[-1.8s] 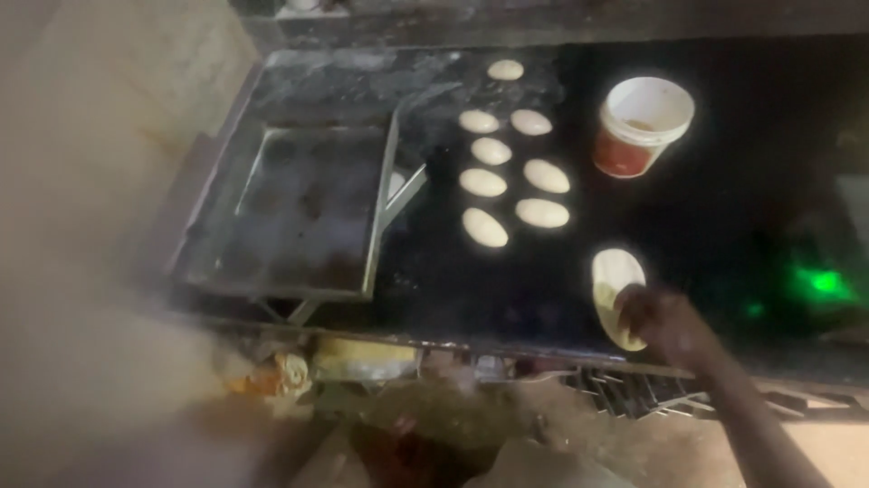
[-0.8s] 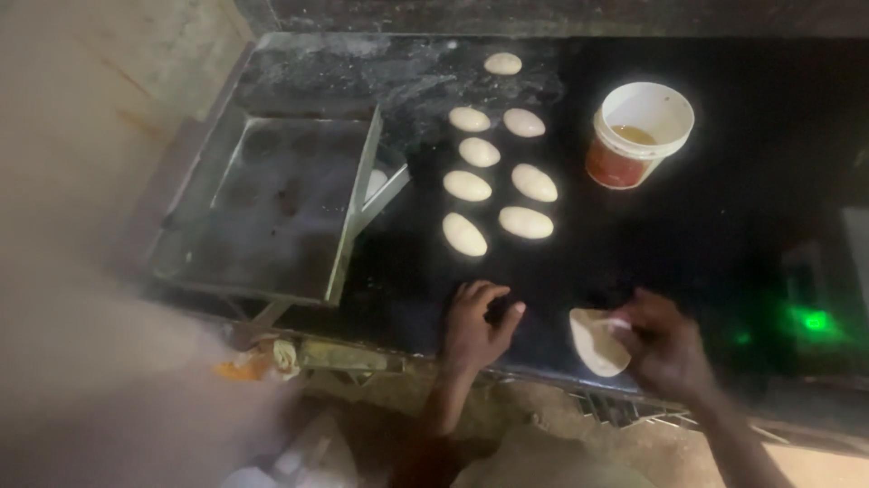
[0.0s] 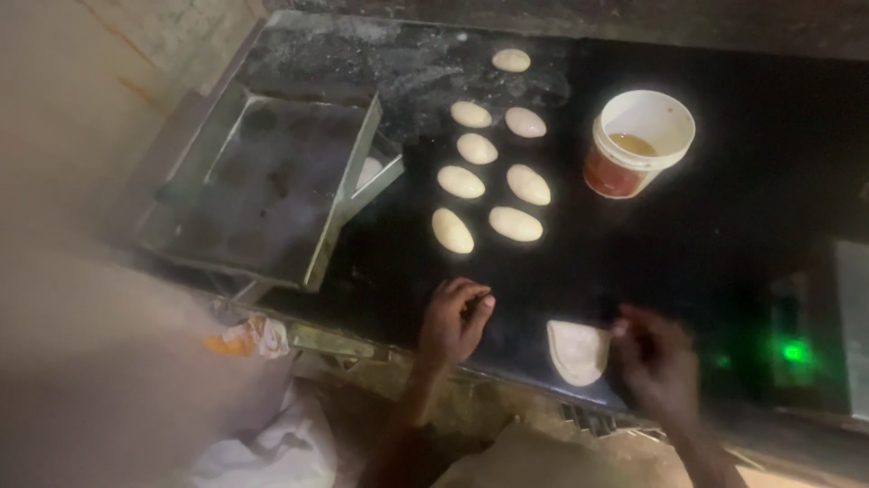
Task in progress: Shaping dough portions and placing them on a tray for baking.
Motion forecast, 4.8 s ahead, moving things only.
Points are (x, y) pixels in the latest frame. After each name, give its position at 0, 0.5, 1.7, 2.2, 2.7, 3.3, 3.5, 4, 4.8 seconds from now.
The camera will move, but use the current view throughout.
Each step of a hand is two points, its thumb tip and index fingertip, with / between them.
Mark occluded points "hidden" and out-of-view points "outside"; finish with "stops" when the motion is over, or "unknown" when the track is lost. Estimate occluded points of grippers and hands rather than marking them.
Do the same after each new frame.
pale dough portion: (578, 352) (562, 371) (209, 221) (200, 224) stops
pale dough portion: (452, 230) (452, 230) (452, 230) (452, 230) (452, 230) (442, 225) (484, 241) (606, 314) (604, 318)
left hand: (490, 299)/(485, 289) (492, 312)/(488, 292) (165, 239)/(163, 239) (161, 239)/(169, 244) (193, 282)/(161, 264) (305, 406)/(292, 390) (360, 342)/(357, 331) (408, 291)/(400, 288) (408, 288)/(398, 296)
right hand: (633, 332)/(626, 315) (561, 347)/(560, 323) (209, 208)/(203, 196) (189, 211)/(185, 196) (248, 237)/(204, 235) (434, 234)/(447, 210) (466, 256)/(484, 231) (602, 370)/(629, 323) (570, 348)/(595, 304)

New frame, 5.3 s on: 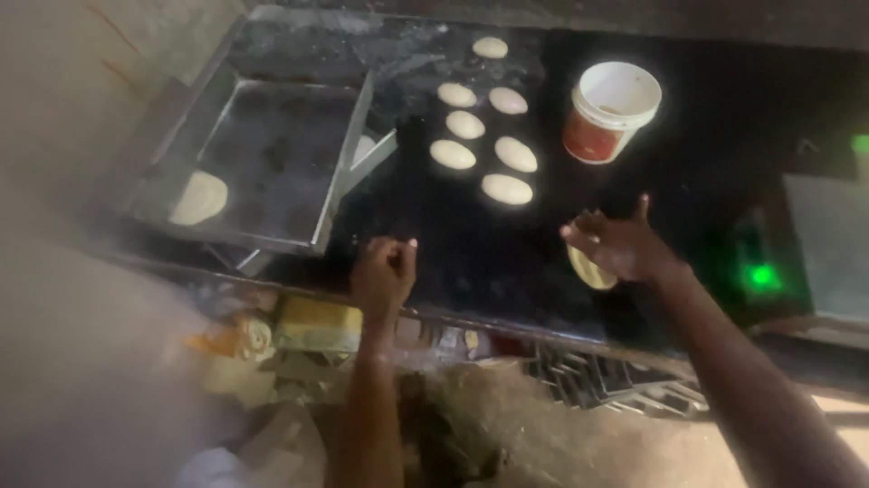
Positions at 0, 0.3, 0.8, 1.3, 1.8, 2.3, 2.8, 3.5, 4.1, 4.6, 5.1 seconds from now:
right hand: (574, 249)/(573, 226) (568, 244)/(574, 222) (573, 311)/(585, 262) (564, 291)/(577, 252) (572, 242)/(574, 212) (577, 309)/(588, 267) (570, 261)/(594, 224) (614, 203)/(591, 208) (595, 280)/(595, 276) (588, 241)/(584, 224) (625, 281)/(618, 267)

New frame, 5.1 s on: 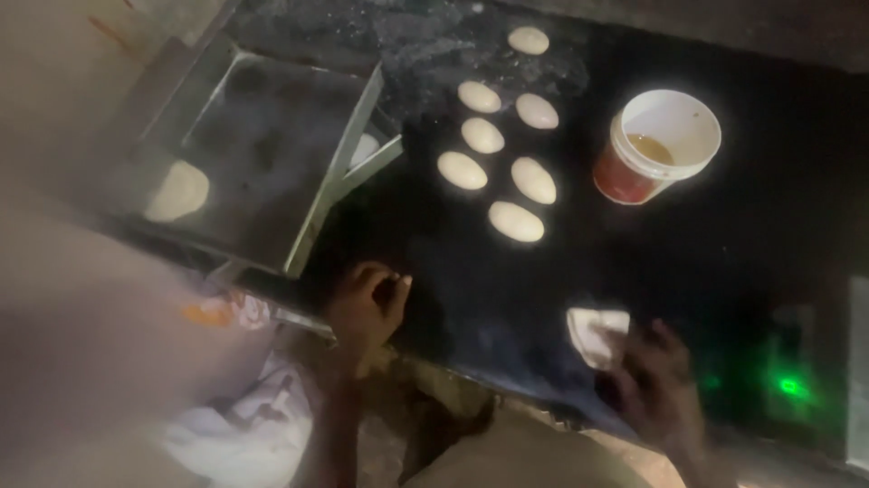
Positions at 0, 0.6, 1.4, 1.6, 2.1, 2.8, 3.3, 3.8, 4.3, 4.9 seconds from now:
pale dough portion: (597, 338) (582, 346) (228, 213) stops
pale dough portion: (516, 222) (516, 222) (516, 222) (516, 222) (517, 222) (519, 222) (571, 289) (592, 325) (594, 326) (588, 307)
left hand: (407, 276)/(392, 278) (440, 315)/(438, 292) (179, 237)/(173, 223) (177, 230)/(175, 224) (187, 231)/(181, 232) (232, 294)/(219, 279) (390, 288)/(382, 271) (408, 288)/(387, 272) (404, 286)/(384, 274) (402, 281)/(383, 274)
right hand: (620, 363)/(614, 345) (583, 325)/(584, 302) (234, 197)/(233, 168) (231, 195)/(227, 167) (229, 198)/(217, 179) (520, 231)/(525, 199) (563, 306)/(573, 264) (569, 382)/(588, 329) (577, 363)/(584, 324) (572, 304)/(572, 273)

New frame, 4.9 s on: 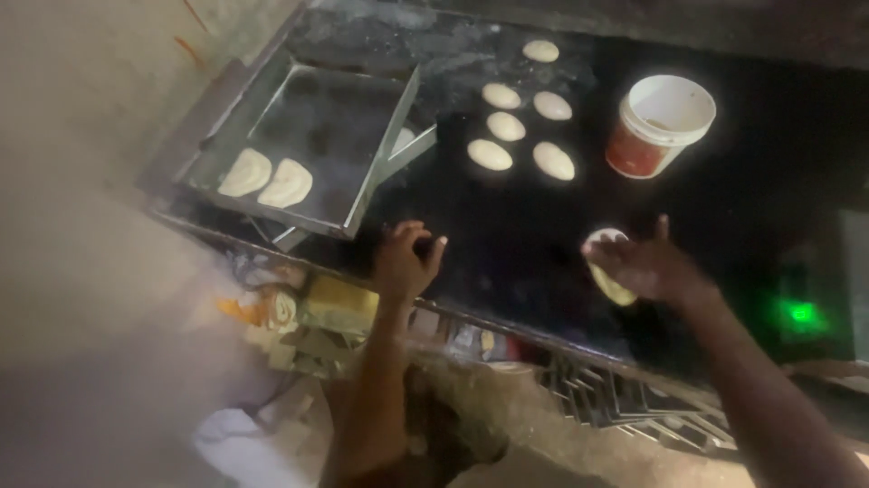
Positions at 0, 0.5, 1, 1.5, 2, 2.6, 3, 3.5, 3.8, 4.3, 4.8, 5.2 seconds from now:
pale dough portion: (611, 266) (615, 260) (620, 271) (616, 270) (615, 270) (612, 260) (625, 265) (621, 283) (617, 283) (624, 283) (624, 292) (619, 308)
right hand: (596, 262)/(594, 240) (588, 291)/(598, 255) (594, 344)/(606, 286) (581, 282)/(595, 246) (604, 239)/(604, 245) (600, 293)/(632, 252) (598, 260)/(599, 234) (639, 248)/(620, 243) (609, 261)/(608, 239) (639, 303)/(631, 289) (642, 281)/(658, 256) (638, 300)/(630, 292)

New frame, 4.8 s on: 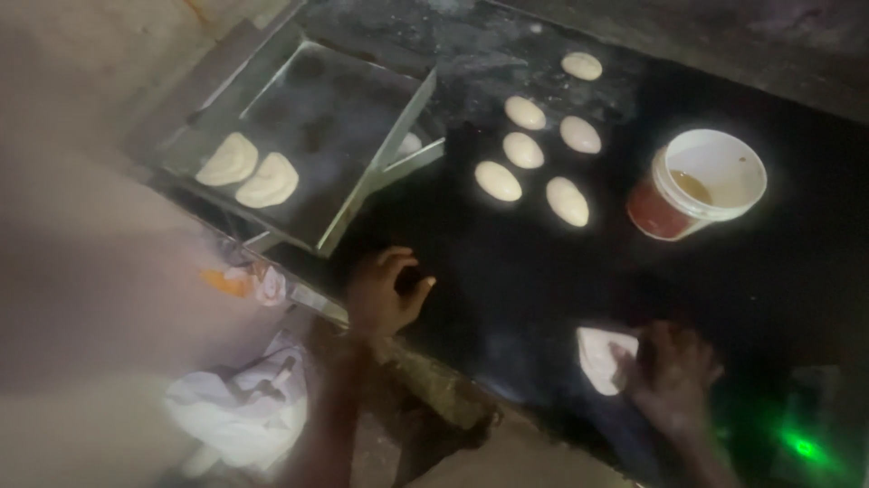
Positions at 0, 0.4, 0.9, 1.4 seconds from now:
pale dough portion: (606, 359) (604, 357) (317, 212) (312, 194)
left hand: (432, 278)/(412, 261) (426, 284)/(413, 263) (280, 228)/(291, 209) (278, 210)/(271, 209)
right hand: (627, 352)/(651, 327) (625, 354)/(619, 342) (332, 189)/(320, 162) (322, 192)/(322, 174)

